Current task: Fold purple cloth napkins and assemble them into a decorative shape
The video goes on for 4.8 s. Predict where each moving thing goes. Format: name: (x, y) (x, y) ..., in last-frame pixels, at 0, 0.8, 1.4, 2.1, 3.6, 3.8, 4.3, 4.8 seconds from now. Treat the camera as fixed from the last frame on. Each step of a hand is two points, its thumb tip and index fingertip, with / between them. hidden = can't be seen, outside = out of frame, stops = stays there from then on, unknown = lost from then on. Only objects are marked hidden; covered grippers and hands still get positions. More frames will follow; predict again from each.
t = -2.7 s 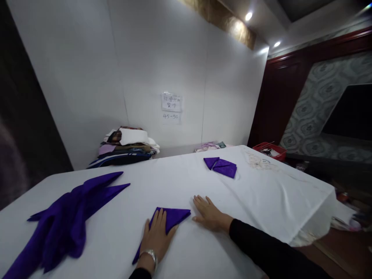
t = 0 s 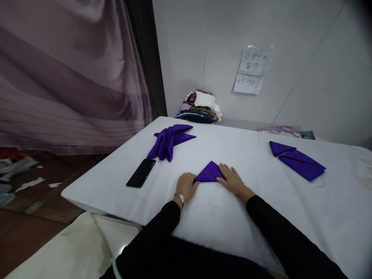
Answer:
purple cloth napkin: (210, 174) (214, 172) (217, 173) (214, 174) (214, 170) (214, 171) (212, 172) (222, 177)
left hand: (198, 182)/(197, 179) (218, 176)/(216, 166) (223, 178)/(217, 165) (219, 179)/(218, 165) (213, 167)/(211, 167) (211, 168)/(209, 168) (209, 170)/(207, 168) (222, 175)/(221, 170)
right hand: (217, 178)/(218, 165) (218, 178)/(218, 166) (224, 182)/(224, 168) (211, 179)/(212, 164) unknown

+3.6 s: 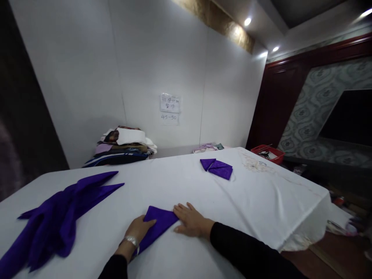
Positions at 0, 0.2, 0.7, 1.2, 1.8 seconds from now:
purple cloth napkin: (157, 222) (156, 223) (154, 226) (165, 228) (193, 224)
left hand: (154, 218)/(153, 219) (152, 222)/(150, 223) (151, 225)/(149, 223) (164, 225)/(164, 218) (189, 232)/(189, 223)

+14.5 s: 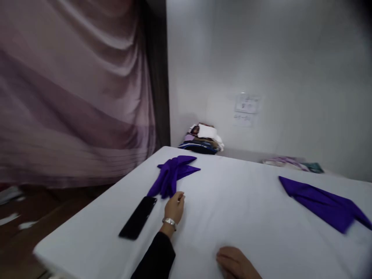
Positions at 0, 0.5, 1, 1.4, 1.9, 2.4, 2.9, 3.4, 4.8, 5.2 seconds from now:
purple cloth napkin: (166, 176) (160, 179) (168, 166) (241, 231) (242, 230) (248, 251) (248, 250) (248, 247) (236, 228) (231, 234)
left hand: (182, 196)/(184, 194) (162, 180)/(162, 175) (169, 168)/(174, 158) (213, 222)/(226, 217) (244, 252)/(249, 238) (233, 237)/(239, 234) (235, 242)/(239, 244) (226, 220)/(229, 225) (206, 210)/(204, 216) (209, 211)/(202, 217)

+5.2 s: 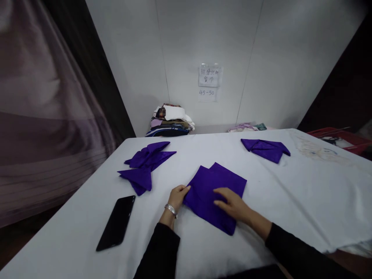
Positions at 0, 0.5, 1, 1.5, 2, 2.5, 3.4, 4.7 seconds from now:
purple cloth napkin: (214, 195) (220, 181) (224, 184) (223, 189) (226, 190) (219, 196) (268, 161) (223, 196)
left hand: (192, 186)/(188, 194) (187, 182)/(182, 193) (190, 190)/(181, 199) (195, 193)/(193, 178) (195, 186)/(197, 186) (181, 174)/(181, 173) (169, 119)/(130, 67) (183, 180)/(177, 173)
right hand: (218, 201)/(215, 192) (248, 173)/(245, 176) (261, 185)/(259, 186) (244, 204)/(236, 197) (249, 193)/(242, 181) (262, 182)/(259, 184) outside (251, 174)/(250, 168)

